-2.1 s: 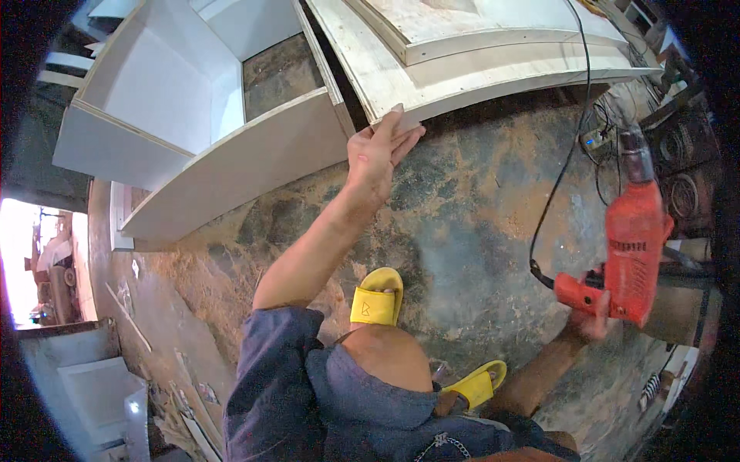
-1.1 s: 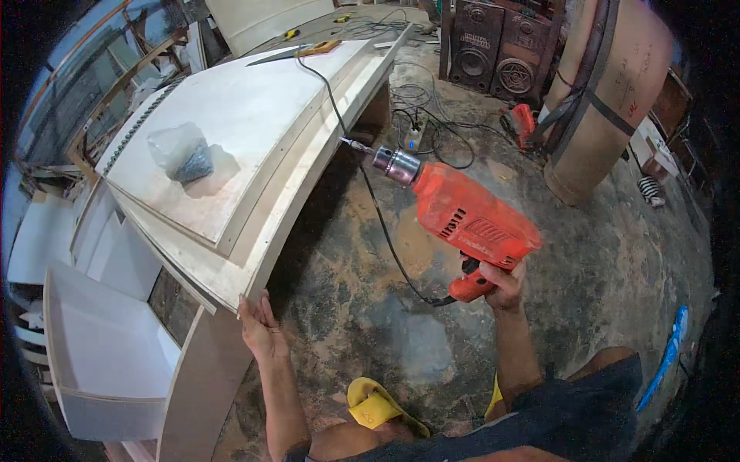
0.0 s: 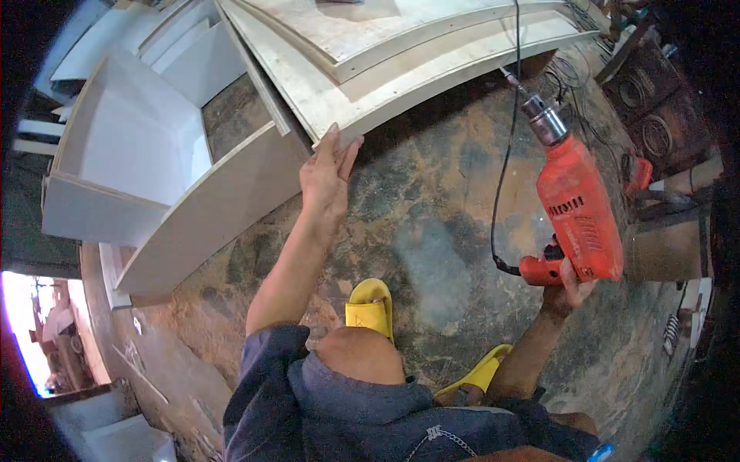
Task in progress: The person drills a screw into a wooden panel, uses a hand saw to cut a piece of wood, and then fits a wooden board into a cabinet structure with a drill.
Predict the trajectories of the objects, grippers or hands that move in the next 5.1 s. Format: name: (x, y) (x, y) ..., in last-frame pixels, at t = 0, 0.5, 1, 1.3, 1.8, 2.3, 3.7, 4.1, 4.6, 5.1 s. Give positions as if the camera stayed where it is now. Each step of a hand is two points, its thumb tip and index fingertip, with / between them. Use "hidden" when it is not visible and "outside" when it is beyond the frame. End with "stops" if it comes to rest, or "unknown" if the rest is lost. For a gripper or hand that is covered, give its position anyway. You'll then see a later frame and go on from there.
red corded electric drill: (575, 202) (471, 213) (472, 209) (472, 207) (462, 210) (464, 209) (454, 214) (442, 219) (428, 227) (417, 234)
long thin plywood strip: (462, 75) (461, 74) (448, 76) (444, 78) (441, 77) (440, 77) (448, 73) (445, 79) (437, 85) (433, 86)
right hand: (565, 259)/(587, 233) (472, 266)/(507, 226) (476, 257)/(505, 227) (478, 255)/(504, 222) (468, 257)/(501, 223) (467, 257)/(502, 221) (459, 262)/(492, 222) (448, 262)/(484, 223) (439, 266)/(479, 230) (439, 273)/(469, 242)

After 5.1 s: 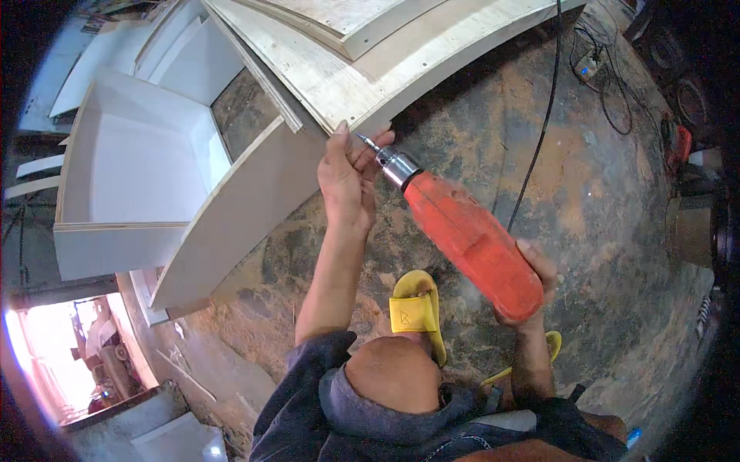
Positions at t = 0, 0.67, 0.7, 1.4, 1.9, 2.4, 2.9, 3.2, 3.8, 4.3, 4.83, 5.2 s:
long thin plywood strip: (468, 53) (465, 55) (466, 55) (464, 57) (462, 56) (458, 59) (456, 63) (452, 66) (450, 65) (452, 65) (454, 64) (465, 72)
left hand: (338, 123)/(361, 126) (341, 121)/(356, 129) (342, 120)/(356, 128) (335, 122)/(357, 127) (335, 123)/(353, 122) (337, 123)/(350, 125) (339, 124)/(358, 128) (339, 125)/(365, 131) (338, 126)/(365, 130) (336, 127)/(362, 134) (303, 120)/(339, 124) (338, 110)/(356, 117)
right hand: (490, 279)/(524, 247) (483, 287)/(512, 244) (483, 284)/(515, 242) (491, 274)/(515, 237) (476, 289)/(509, 245) (470, 271)/(507, 236) (459, 299)/(499, 241) (465, 289)/(504, 240) (460, 285)/(501, 237) (453, 284)/(491, 238) (458, 277)/(498, 229) (458, 275)/(497, 227)

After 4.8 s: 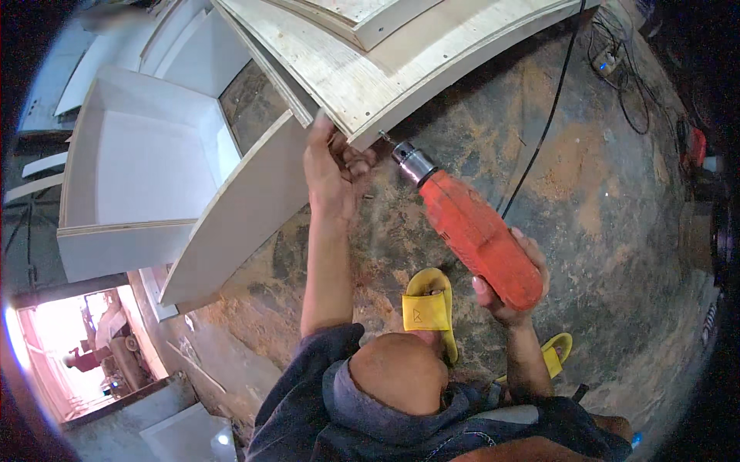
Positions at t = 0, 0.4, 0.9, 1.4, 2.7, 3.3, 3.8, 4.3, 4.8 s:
red corded electric drill: (474, 233) (473, 234) (468, 237) (487, 229) hidden outside hidden hidden hidden
long thin plywood strip: (476, 58) (488, 66) (480, 67) (489, 62) (521, 52) (531, 24) (541, 24) (544, 23) (535, 26)
left hand: (315, 115)/(354, 119) (353, 105)/(372, 112) (355, 107)/(374, 117) (351, 106)/(374, 113) (464, 64)/(447, 82) (475, 37)/(464, 59) (485, 29)/(484, 39) (502, 26)/(486, 34) (497, 27)/(485, 36)
right hand: (475, 282)/(518, 233) (475, 280)/(517, 232) (470, 283)/(512, 236) (494, 281)/(530, 233) unknown

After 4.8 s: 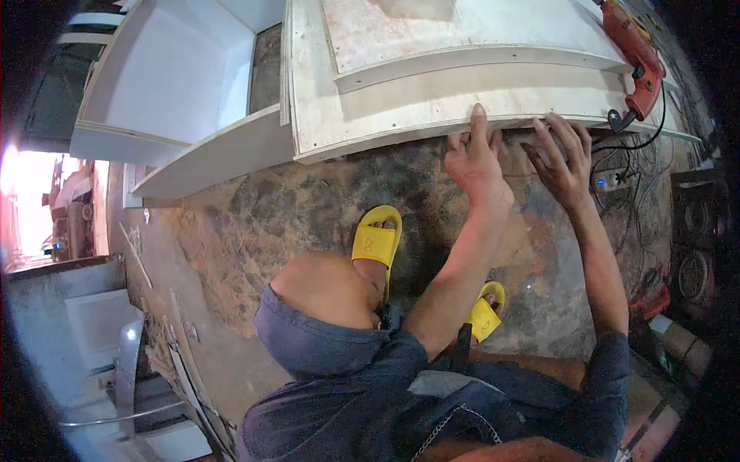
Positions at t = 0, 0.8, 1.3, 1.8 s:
long thin plywood strip: (520, 124) (529, 122) (501, 125) (493, 124)
left hand: (476, 110)/(469, 109) (473, 113)/(465, 110) (374, 125)/(371, 125) (305, 170)/(293, 168)
right hand: (535, 143)/(534, 118) (532, 123)/(530, 105) stops

